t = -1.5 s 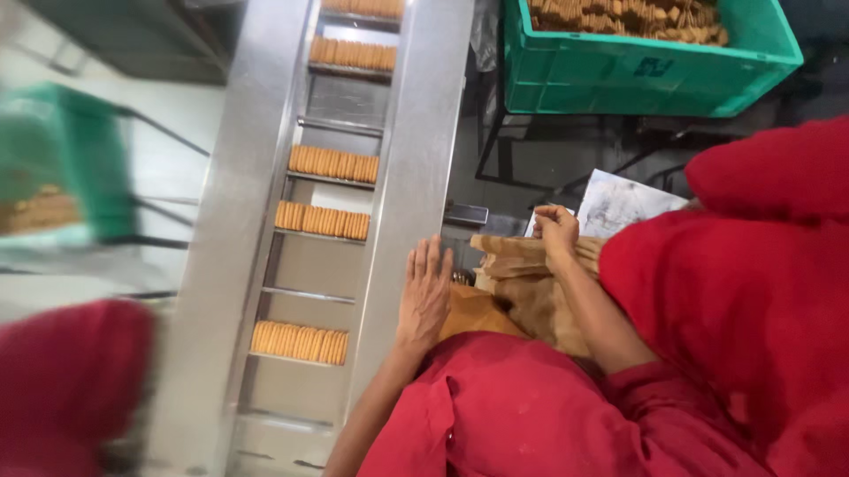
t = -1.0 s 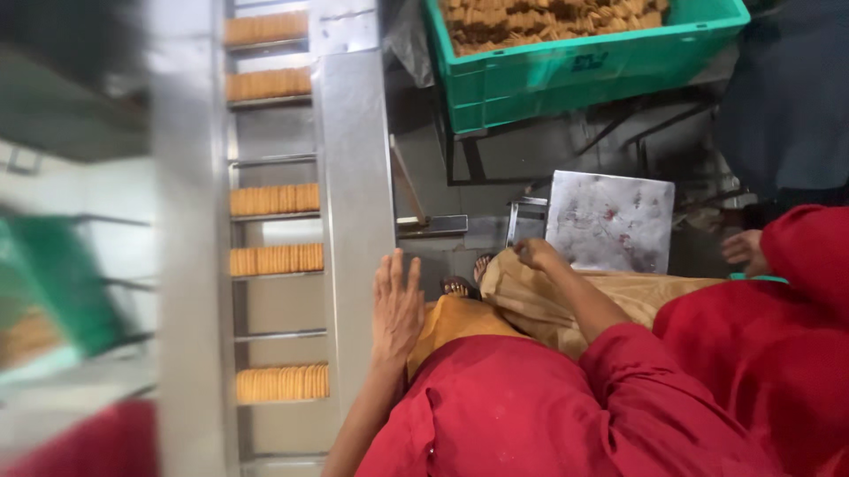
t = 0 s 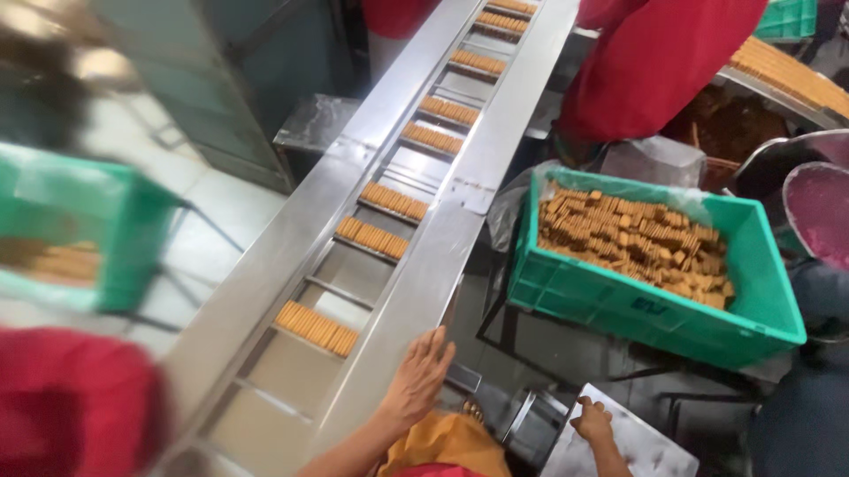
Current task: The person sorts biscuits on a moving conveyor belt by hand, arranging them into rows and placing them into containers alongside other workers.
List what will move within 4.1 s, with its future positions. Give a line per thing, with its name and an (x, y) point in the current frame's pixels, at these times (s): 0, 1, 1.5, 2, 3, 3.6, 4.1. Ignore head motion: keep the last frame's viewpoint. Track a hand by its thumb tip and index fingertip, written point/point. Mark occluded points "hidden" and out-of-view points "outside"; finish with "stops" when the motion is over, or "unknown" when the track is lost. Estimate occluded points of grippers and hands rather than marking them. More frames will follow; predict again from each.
green crate of biscuits: (647, 265) (647, 265) (647, 265) (647, 265) outside outside outside
square metal stool: (624, 444) outside outside hidden hidden hidden hidden
left hand: (431, 379)/(448, 343) (428, 337)/(447, 308) (482, 354)/(494, 334) (648, 460)/(639, 425) outside outside outside
right hand: (564, 419)/(575, 392) (571, 424)/(587, 394) outside outside outside outside outside

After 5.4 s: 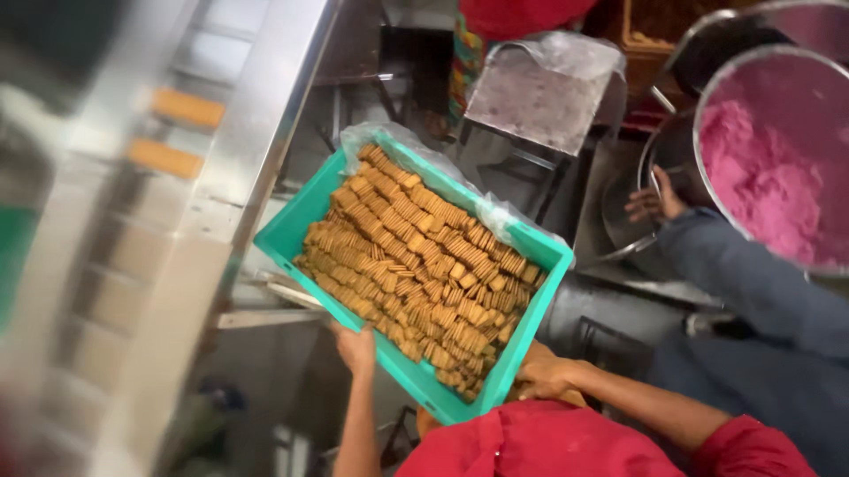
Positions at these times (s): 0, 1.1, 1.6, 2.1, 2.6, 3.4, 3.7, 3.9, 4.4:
green crate of biscuits: (415, 272) (412, 199) (432, 181) (432, 181) (432, 181) (437, 255) (385, 227) (346, 193) (368, 177)
square metal stool: (537, 95) outside (515, 24) (527, 19) (541, 43) (541, 43) (463, 1) outside outside
clear plastic sheet: (570, 56) (570, 56) outside outside (558, 23) (488, 63) (457, 23) outside outside
left hand: (369, 322)/(342, 320) (366, 291)/(343, 297) (393, 273)/(373, 280) (500, 50)/(496, 6) (515, 80)/(513, 71) (504, 197)/(497, 186) (472, 170)/(463, 159) (454, 155)/(432, 136) (470, 130)/(452, 123)
right hand: (522, 398)/(513, 380) (519, 91)/(516, 79) (541, 4)/outside (554, 19)/outside (576, 111)/(564, 110) (520, 104)/(503, 107) (452, 60)/(425, 54) (420, 31)/(379, 11) outside

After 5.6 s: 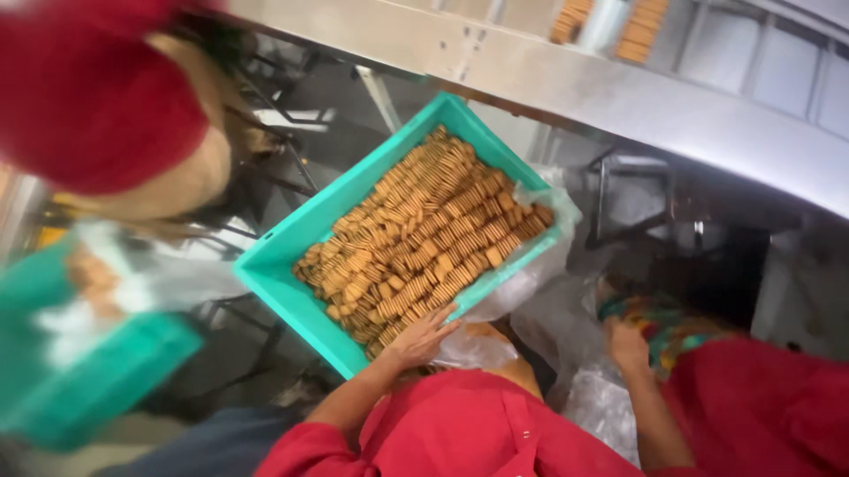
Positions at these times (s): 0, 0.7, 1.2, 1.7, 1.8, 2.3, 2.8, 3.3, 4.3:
green crate of biscuits: (405, 245) (411, 236) (400, 236) (448, 161) stops
square metal stool: (604, 413) (604, 413) (604, 413) outside outside outside outside outside outside
clear plastic sheet: (590, 391) (590, 391) (590, 391) (591, 476) (593, 465) (636, 460) (663, 474) (704, 458) (709, 463)
left hand: (438, 334)/(454, 318) (283, 263)/(266, 262) (281, 266)/(258, 262) (505, 177)/(514, 146) (555, 189)/(567, 163) (775, 305)/(799, 299) (818, 305)/(838, 302) outside outside
right hand: (592, 327)/(614, 312) (561, 218)/(588, 201) (543, 237)/(582, 215) (572, 389)/(586, 377) (579, 394)/(593, 382) (588, 440)/(593, 424) (612, 443)/(630, 431) (642, 424)/(666, 421) (648, 426)/(669, 423)

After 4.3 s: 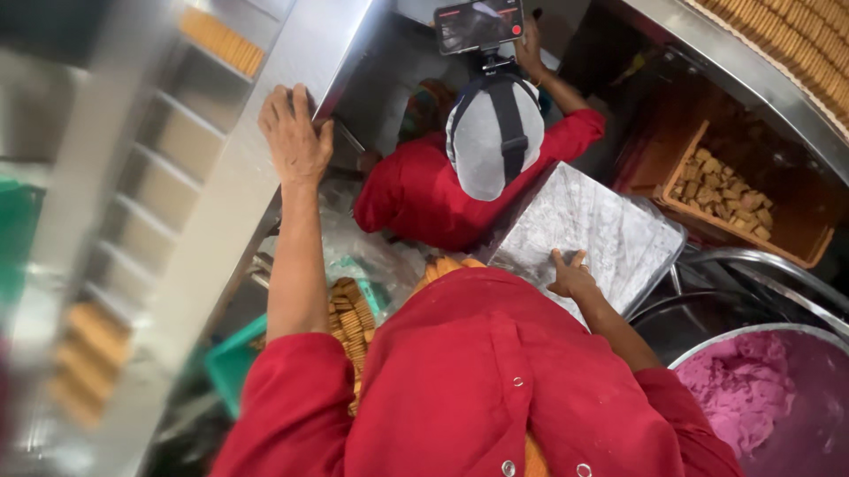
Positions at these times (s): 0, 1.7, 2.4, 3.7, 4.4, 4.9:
square metal stool: (586, 245) (596, 283) (583, 272) (589, 274) (592, 272) (594, 287)
clear plastic sheet: (586, 245) (598, 287) (580, 271) (584, 274) (582, 266) (575, 278)
right hand: (544, 288)/(553, 245) (550, 302)/(550, 292) (539, 288)/(551, 275) (543, 292)/(569, 257) (549, 291)/(572, 253) (524, 299)/(550, 260)

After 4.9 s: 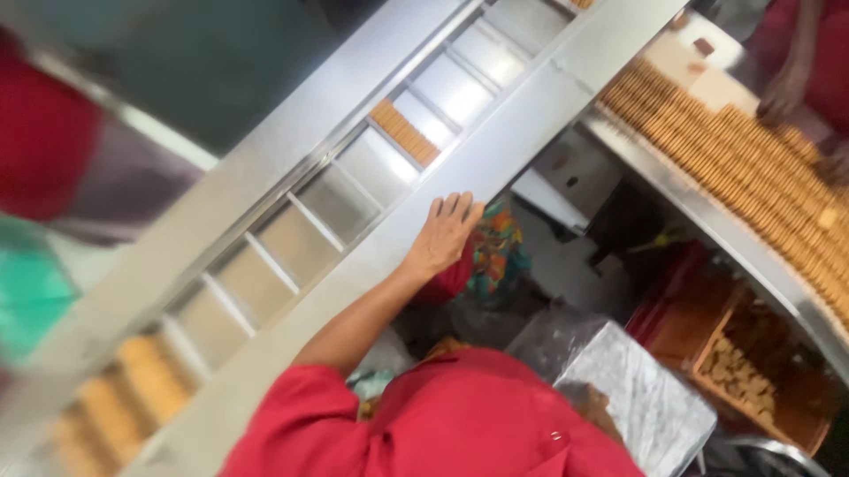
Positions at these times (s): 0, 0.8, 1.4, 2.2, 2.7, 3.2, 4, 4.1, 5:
square metal stool: (637, 397) (622, 418) (631, 459) stops
clear plastic sheet: (617, 384) (617, 411) (631, 459) stops
stack of biscuits: hidden (721, 188) (699, 225) (674, 242) (700, 239) (479, 95) (521, 84) (517, 116) (517, 116)
stack of biscuits: hidden hidden hidden hidden hidden hidden (775, 281) (775, 281) (711, 301)
left hand: (456, 235)/(475, 204) (469, 240)/(489, 208) (610, 220)/(640, 200) (615, 226)/(625, 215) (657, 224)/(670, 210) (456, 84)/(471, 56) (526, 118)/(535, 103) (598, 198)/(616, 187) (658, 289)/(690, 268)
right hand: (553, 401)/(584, 367) (555, 400)/(570, 382) (692, 267)/(722, 246) (676, 283)/(694, 252) (682, 264)/(714, 240) (497, 127)/(506, 92) (563, 238)/(569, 216) (599, 271)/(600, 256) (707, 331)/(733, 304)

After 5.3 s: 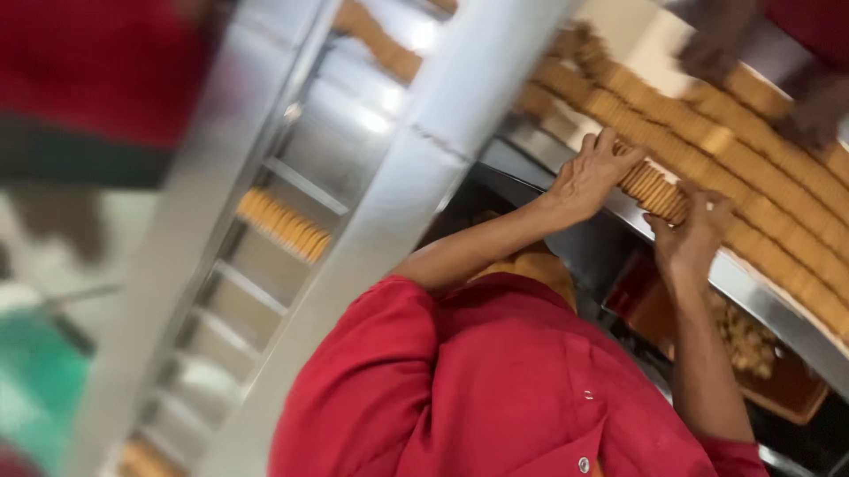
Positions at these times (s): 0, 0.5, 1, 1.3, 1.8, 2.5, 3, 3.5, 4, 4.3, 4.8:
stack of biscuits: (653, 188) (401, 46) (410, 22) (410, 22) hidden hidden hidden hidden hidden hidden hidden
stack of biscuits: (650, 138) (650, 138) (625, 152) (619, 179) (619, 199) (376, 40) outside hidden hidden hidden hidden
stack of biscuits: hidden hidden hidden hidden hidden (633, 238) (633, 238) (607, 225) (602, 220) (576, 229) outside
left hand: (600, 176)/(638, 148) (380, 28)/(390, 3) (559, 153)/(594, 140) (574, 155)/(601, 143) (598, 177)/(617, 168) (350, 27)/outside (490, 94)/(507, 73) (542, 217)/(560, 194) (553, 211)/(579, 187) (557, 208)/(585, 186) outside
right hand: (645, 215)/(680, 183) (401, 73)/(406, 21) (619, 207)/(637, 179) (644, 215)/(663, 195) (614, 225)/(647, 202) (394, 69)/(397, 12) (533, 245)/(538, 233) (620, 258)/(640, 234) (596, 249)/(627, 223) (583, 243)/(608, 218) (407, 21)/outside

